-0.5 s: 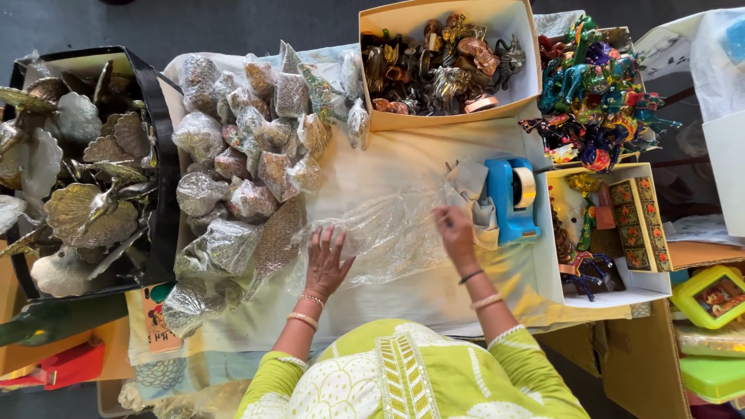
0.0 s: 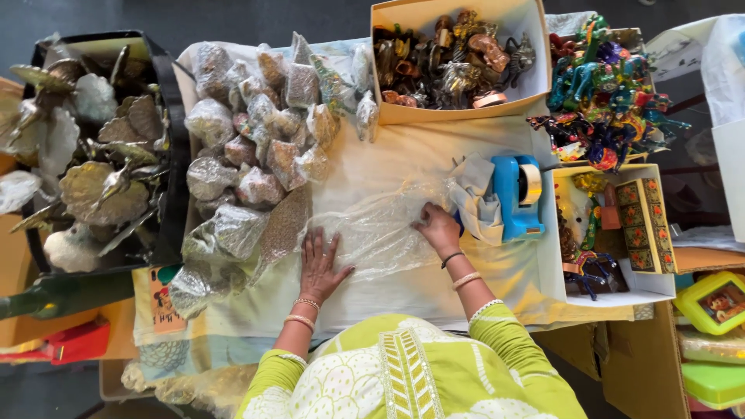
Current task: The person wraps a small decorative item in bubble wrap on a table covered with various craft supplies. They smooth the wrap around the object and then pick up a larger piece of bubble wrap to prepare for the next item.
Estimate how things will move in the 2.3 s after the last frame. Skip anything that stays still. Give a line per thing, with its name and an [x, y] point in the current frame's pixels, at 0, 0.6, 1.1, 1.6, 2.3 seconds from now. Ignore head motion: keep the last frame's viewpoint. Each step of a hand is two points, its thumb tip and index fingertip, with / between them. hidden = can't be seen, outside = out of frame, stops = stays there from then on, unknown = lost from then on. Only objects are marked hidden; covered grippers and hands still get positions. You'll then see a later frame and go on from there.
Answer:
clear plastic wrap sheet: [378, 230] [361, 235] [358, 236] [380, 232] [385, 228]
left hand: [353, 268]/[337, 233] [319, 264]/[320, 252] [324, 274]/[309, 244] [330, 271]/[324, 252] [362, 281]/[360, 248]
right hand: [413, 225]/[426, 218] [397, 226]/[401, 207] [407, 223]/[410, 198] [462, 227]/[459, 221] [412, 237]/[416, 216]

